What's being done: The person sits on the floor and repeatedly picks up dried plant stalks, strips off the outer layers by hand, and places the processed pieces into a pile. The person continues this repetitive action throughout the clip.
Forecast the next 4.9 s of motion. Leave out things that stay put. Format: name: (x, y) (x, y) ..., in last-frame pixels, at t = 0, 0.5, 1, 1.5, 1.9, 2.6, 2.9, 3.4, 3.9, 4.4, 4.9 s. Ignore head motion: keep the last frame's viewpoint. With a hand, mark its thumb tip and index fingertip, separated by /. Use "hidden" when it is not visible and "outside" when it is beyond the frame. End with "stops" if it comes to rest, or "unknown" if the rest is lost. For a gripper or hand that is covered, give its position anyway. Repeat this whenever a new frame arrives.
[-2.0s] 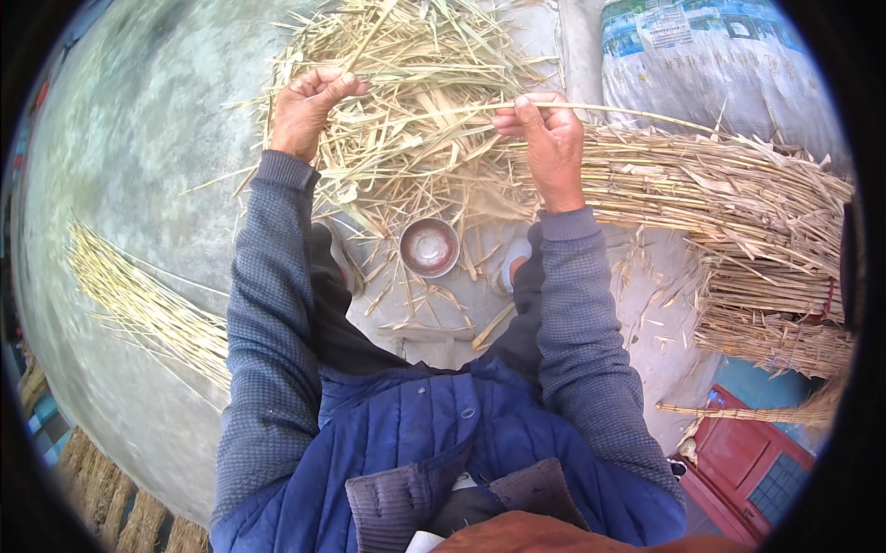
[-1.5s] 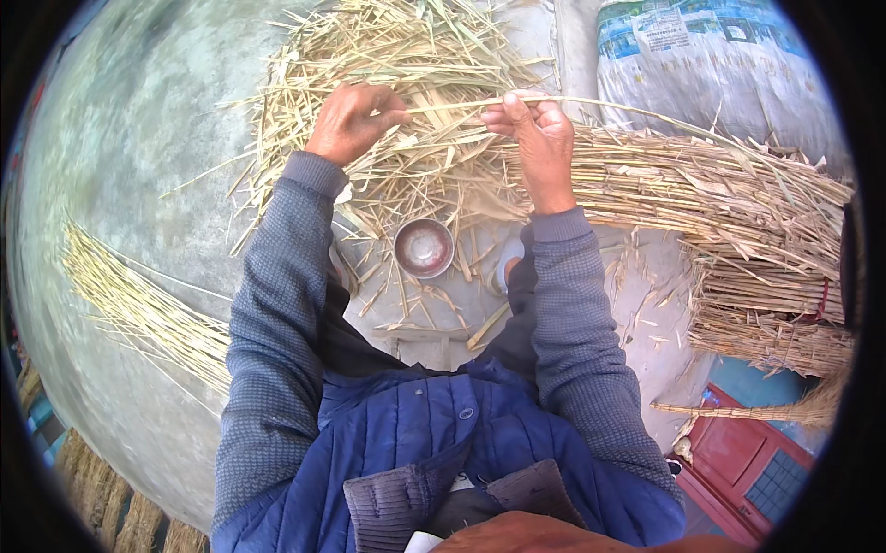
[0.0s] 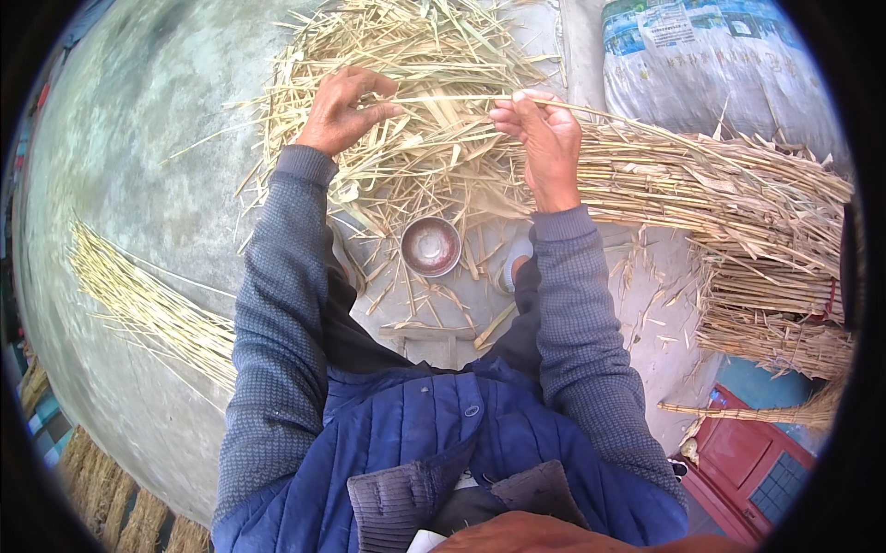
thin dried plant stalk: (464, 97) (479, 96) (468, 92) (465, 103) (466, 107) (458, 107) (461, 108) (455, 99) (462, 108) (462, 112) (446, 112)
left hand: (398, 109)/(390, 91) (380, 67)/(379, 68) (393, 108)/(384, 105) (450, 112)/(442, 103) (381, 75)/(365, 59) (448, 119)/(441, 107) (391, 63)/(387, 63) (437, 108)/(431, 101) (432, 120)/(423, 115) (411, 75)/(407, 74) (412, 126)/(401, 120)
right hand: (520, 96)/(518, 94) (519, 90)/(510, 97) (522, 99)/(515, 89) (497, 106)/(497, 101) (503, 108)/(502, 102) (490, 107)/(485, 103) (495, 108)/(491, 105) (496, 104)/(492, 97) (498, 108)/(490, 105) (494, 111)/(489, 108) (508, 103)/(508, 100)

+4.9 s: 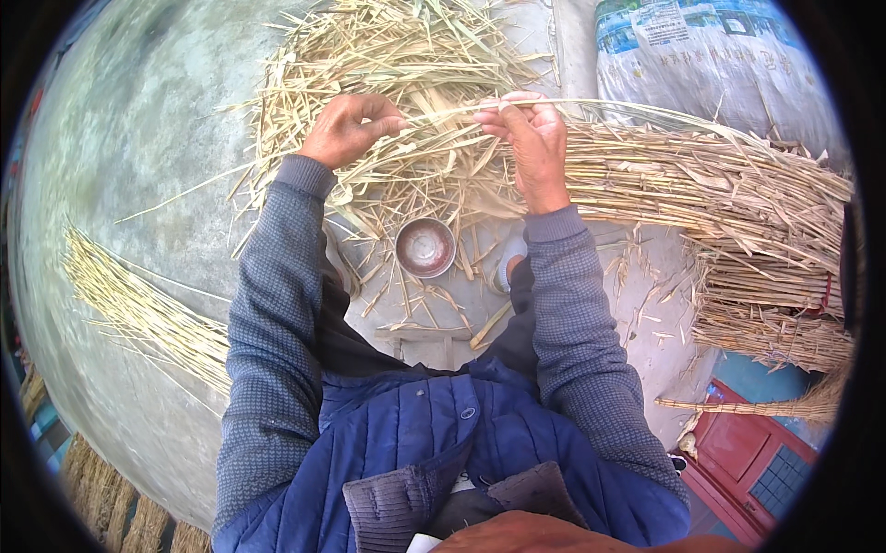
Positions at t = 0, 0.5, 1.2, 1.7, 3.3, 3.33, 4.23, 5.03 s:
thin dried plant stalk: (440, 113) (441, 130) (200, 243) hidden hidden hidden hidden hidden
thick dried plant stalk: hidden hidden hidden hidden (654, 154) (657, 154) (531, 102) (520, 109)
left hand: (406, 127)/(395, 121) (414, 132)/(406, 126) (233, 245)/(224, 239) (217, 291)/(211, 288) (433, 209)/(424, 192) (433, 208)/(423, 191) (401, 133)/(395, 120) (414, 129)/(402, 107)
right hand: (503, 104)/(503, 101) (489, 125)/(499, 117) (545, 76)/(563, 59) (524, 144)/(536, 130) (644, 146)/(654, 147) (648, 147)/(656, 148) (587, 95)/(580, 92) (506, 109)/(505, 107)

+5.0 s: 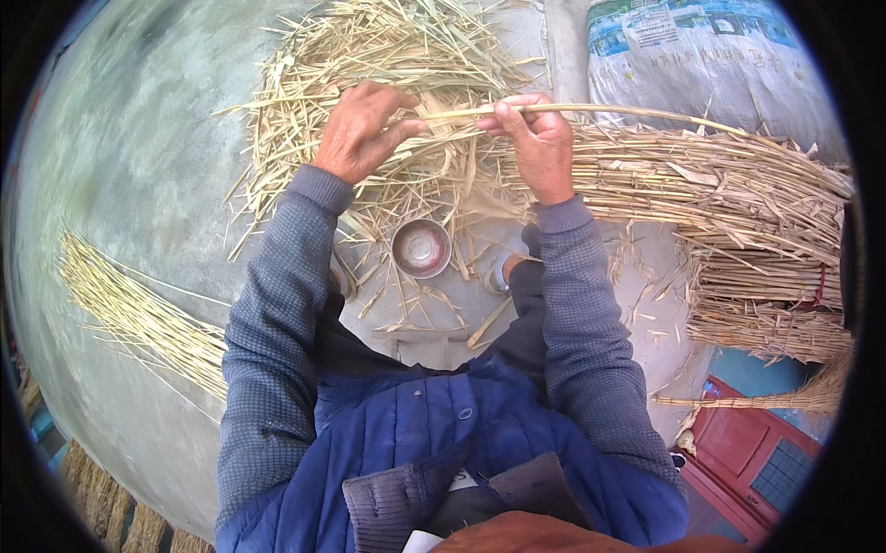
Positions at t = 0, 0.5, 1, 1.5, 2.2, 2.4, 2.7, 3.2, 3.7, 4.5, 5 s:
thick dried plant stalk: (515, 108) (512, 99) (502, 103) (498, 107) (492, 115) (484, 110) (482, 126) (470, 110) (476, 109) (468, 107) (461, 114)
dry leaf sheath strip: hidden hidden hidden hidden (523, 100) (500, 104) (445, 44) hidden hidden hidden hidden
left hand: (413, 128)/(402, 107) (358, 136)/(350, 128) (394, 130)/(392, 126) (351, 99)/(333, 85) (410, 139)/(402, 113) (431, 134)/(424, 119) (410, 112)/(409, 107) (378, 119)/(375, 115) (266, 74)/(269, 79) (411, 131)/(402, 113) (433, 127)/(425, 123)
right hand: (502, 108)/(501, 107) (543, 91)/(539, 89) (517, 99)/(513, 96) (492, 108)/(490, 105) (486, 102)/(482, 103) (465, 119)/(463, 109) (464, 130)/(467, 126) (491, 103)/(494, 106) (514, 101)/(511, 102) (471, 104)/(466, 100) (471, 110)/(461, 102)

